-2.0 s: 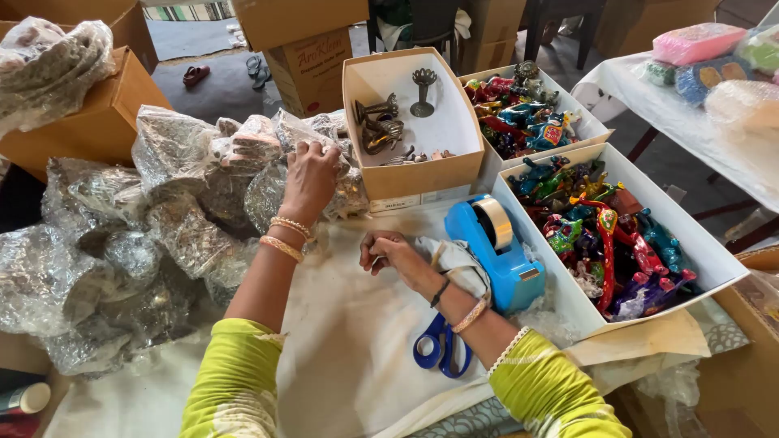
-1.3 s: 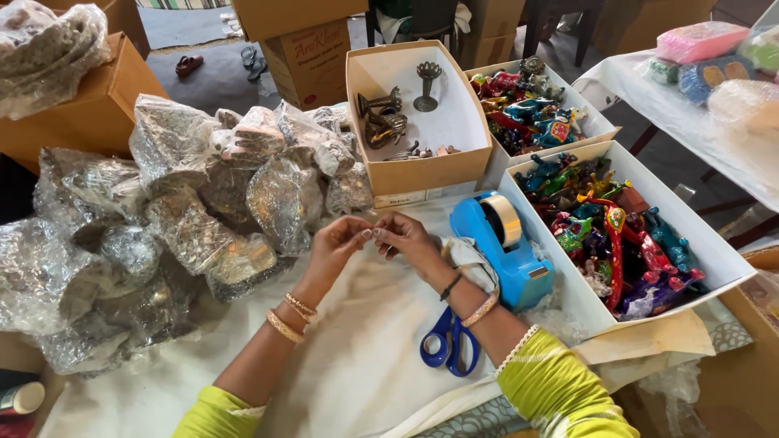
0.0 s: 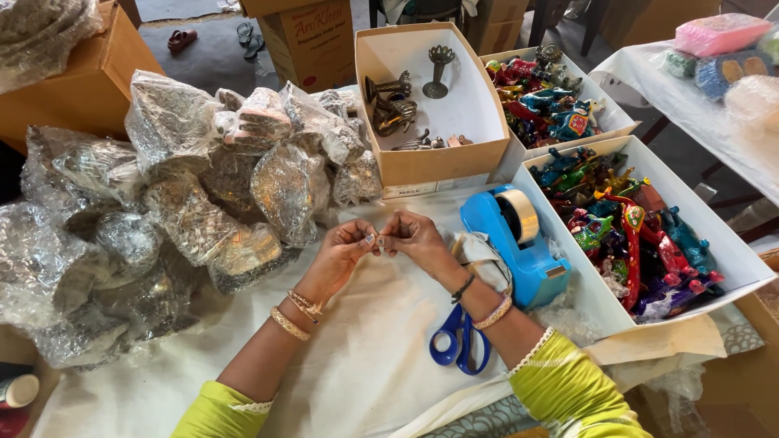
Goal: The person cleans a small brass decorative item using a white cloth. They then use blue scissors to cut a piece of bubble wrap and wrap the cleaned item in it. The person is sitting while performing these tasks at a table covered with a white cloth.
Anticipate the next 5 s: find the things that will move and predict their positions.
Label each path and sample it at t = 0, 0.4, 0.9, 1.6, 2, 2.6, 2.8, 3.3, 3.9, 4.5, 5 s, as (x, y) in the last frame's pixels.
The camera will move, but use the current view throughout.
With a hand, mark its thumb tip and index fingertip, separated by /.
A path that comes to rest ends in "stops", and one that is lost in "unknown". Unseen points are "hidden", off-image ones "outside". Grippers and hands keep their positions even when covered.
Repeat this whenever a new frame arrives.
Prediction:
left hand: (371, 239)/(372, 235) (371, 240)/(372, 235) (370, 232)/(375, 231) (371, 237)/(375, 229) (373, 232)/(376, 227) (374, 233)/(372, 225) (375, 233)/(371, 226) (370, 234)/(369, 222) (365, 232)/(361, 221) stops
right hand: (381, 241)/(385, 237) (380, 241)/(387, 238) (382, 237)/(389, 235) (381, 238)/(388, 234) (408, 225)/(402, 221) (403, 238)/(406, 238) (409, 223)/(412, 224) (392, 232)/(393, 232) (411, 225)/(412, 224) (412, 222)/(411, 224) (399, 218)/(397, 219)

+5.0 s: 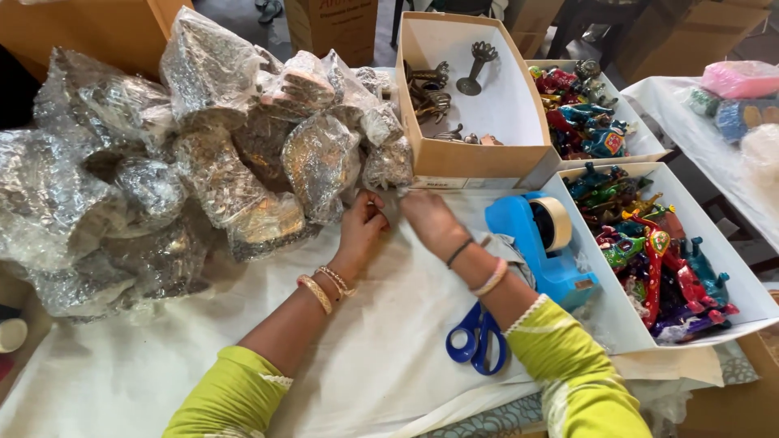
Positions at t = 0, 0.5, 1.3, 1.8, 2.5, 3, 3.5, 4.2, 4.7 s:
right hand: (416, 209)/(413, 210) (412, 212)/(404, 208) (422, 209)/(419, 209) (416, 206)/(411, 204) (433, 215)/(428, 216) (416, 220)/(415, 220) (426, 221)/(422, 219) (419, 216)/(417, 215) (422, 219)/(422, 222)

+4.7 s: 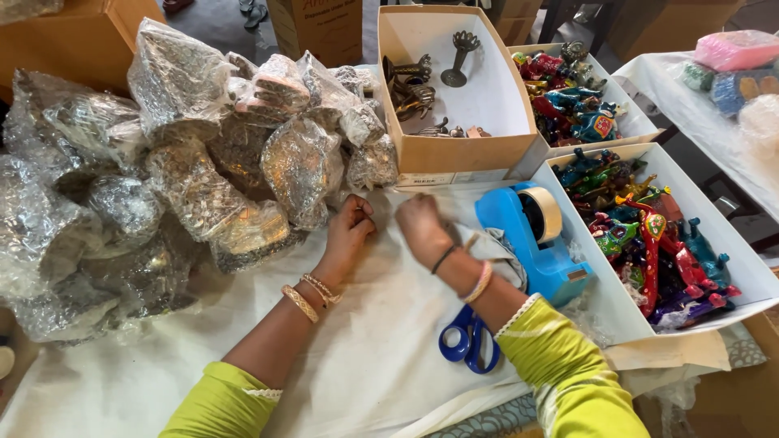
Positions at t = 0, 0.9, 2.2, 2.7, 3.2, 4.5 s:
right hand: (412, 218)/(411, 220) (382, 212)/(389, 205) stops

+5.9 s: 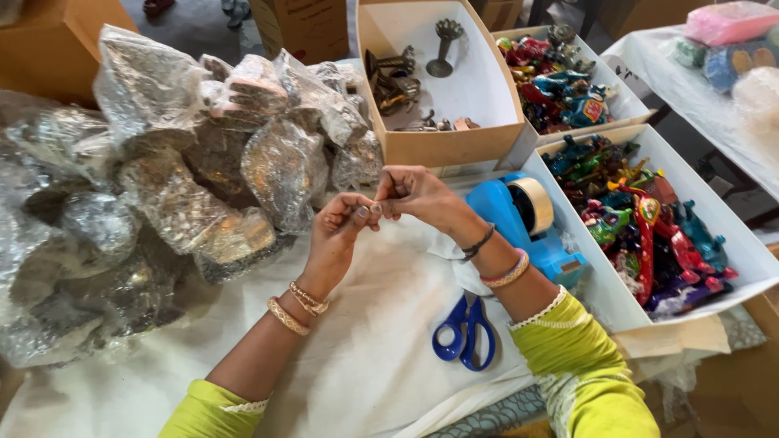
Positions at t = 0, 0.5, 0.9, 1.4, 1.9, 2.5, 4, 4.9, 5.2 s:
blue-handled scissors: (469, 310) (460, 321) (378, 263) (357, 239) (364, 244) (382, 238) (394, 229) (408, 233) (408, 232)
left hand: (369, 212)/(371, 205) (444, 362)/(469, 330) (347, 275)/(353, 260) (327, 236)/(338, 236) (352, 258)/(364, 241) (339, 206)/(350, 210) (371, 265)/(390, 216) (385, 275)/(407, 221) (386, 273)/(409, 220)
right hand: (377, 208)/(384, 203) (377, 192)/(381, 204) (381, 184)/(391, 191) (364, 211)/(397, 230) (382, 207)/(378, 202) (367, 203)/(392, 227) (471, 203)/(457, 215) (466, 205)/(451, 215) (463, 209)/(450, 208)

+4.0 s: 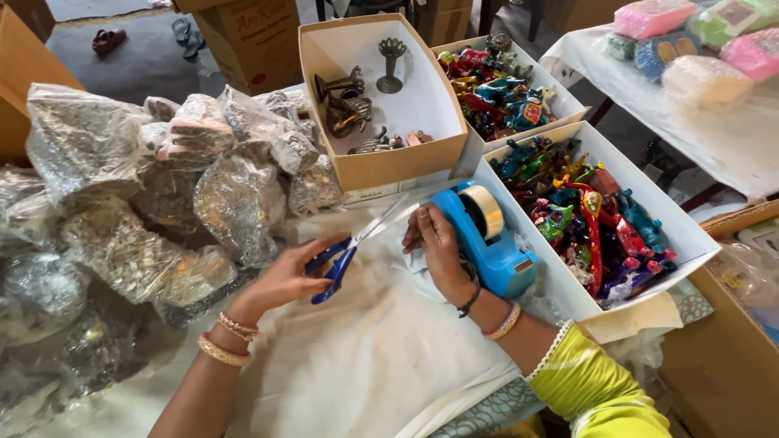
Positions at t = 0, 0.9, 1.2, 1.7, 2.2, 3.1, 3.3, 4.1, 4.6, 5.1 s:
left hand: (330, 286)/(346, 235) (344, 294)/(362, 238) (345, 292)/(362, 237) (343, 288)/(361, 236) (342, 289)/(359, 235) (342, 288)/(360, 235) (341, 289)/(359, 237) stops

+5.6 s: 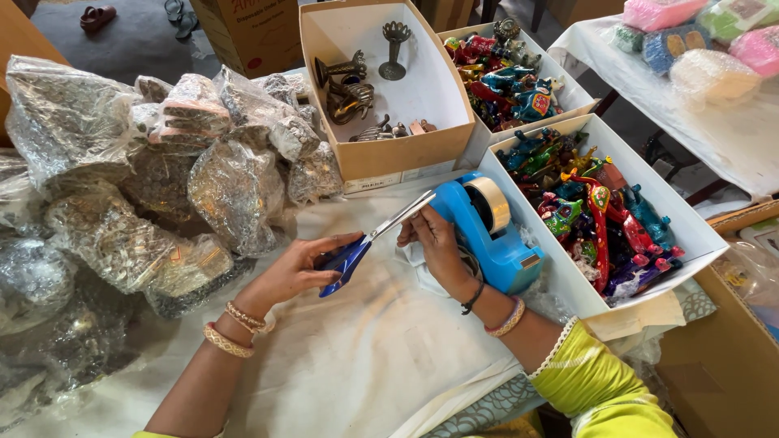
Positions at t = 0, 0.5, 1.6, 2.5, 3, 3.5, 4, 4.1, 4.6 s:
blue-handled scissors: (364, 241) (361, 242) (356, 247) (355, 247) (346, 239) (350, 242) (355, 262) (354, 262) (357, 272)
left hand: (339, 279)/(360, 235) (336, 280)/(357, 235) (333, 287)/(357, 237) (331, 282)/(355, 239) (323, 278)/(331, 243) (323, 280)/(332, 252) (336, 295)/(344, 269) (336, 298)/(348, 271) (373, 273)/(374, 260)
right hand: (412, 213)/(403, 221) (412, 214)/(406, 222) (412, 216)/(408, 222) (412, 216)/(407, 221) (402, 219)/(393, 217) (406, 231)/(399, 239) (401, 254)/(396, 268) (402, 256)/(396, 272) (395, 258)/(395, 282)

